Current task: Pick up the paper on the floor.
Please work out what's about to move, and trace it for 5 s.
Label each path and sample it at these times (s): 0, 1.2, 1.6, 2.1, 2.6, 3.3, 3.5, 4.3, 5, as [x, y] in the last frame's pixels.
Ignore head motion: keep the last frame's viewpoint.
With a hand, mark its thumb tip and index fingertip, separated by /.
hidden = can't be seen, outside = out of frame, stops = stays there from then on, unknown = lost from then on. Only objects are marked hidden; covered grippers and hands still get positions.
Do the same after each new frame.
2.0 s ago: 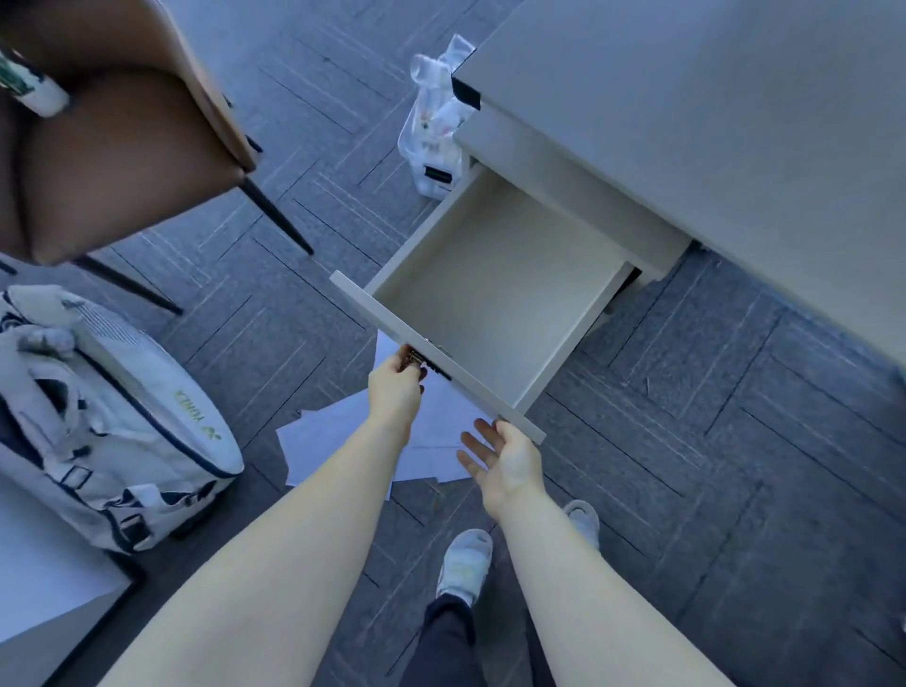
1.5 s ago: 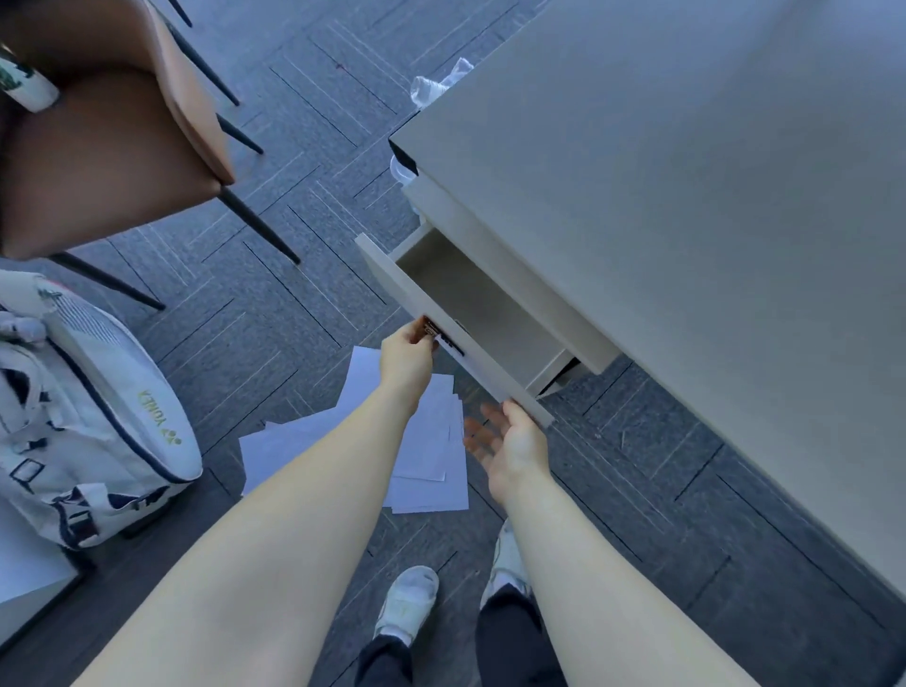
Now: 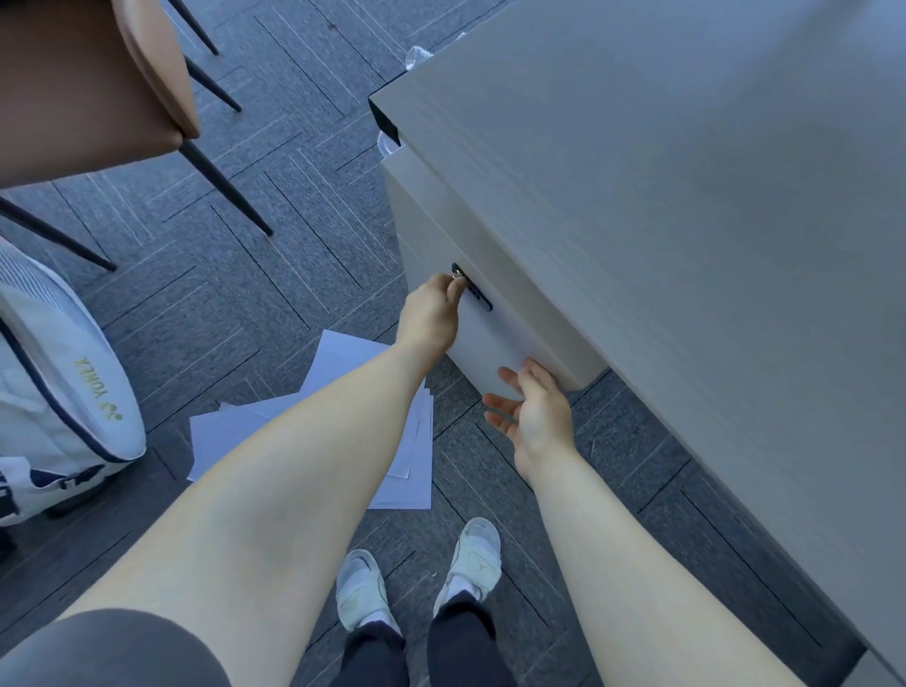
stack of white paper sheets: [326, 404] [337, 444] [330, 442] [364, 427] [369, 430] [350, 418] [350, 413] [348, 422] [276, 251]
left hand: [458, 277]/[456, 300] [254, 491]/[251, 496] [246, 480]/[253, 489] [302, 424]/[278, 418] [333, 421]/[308, 416] [319, 410]/[288, 403] [322, 411]/[298, 409] [318, 431]/[305, 434] [206, 348]/[182, 322]
right hand: [523, 370]/[521, 359] [293, 425]/[292, 425] [273, 424]/[274, 410] [395, 431]/[404, 434] [404, 429]/[430, 432] [386, 415]/[387, 413] [380, 414]/[382, 420] [369, 434]/[369, 434] [309, 318]/[309, 286]

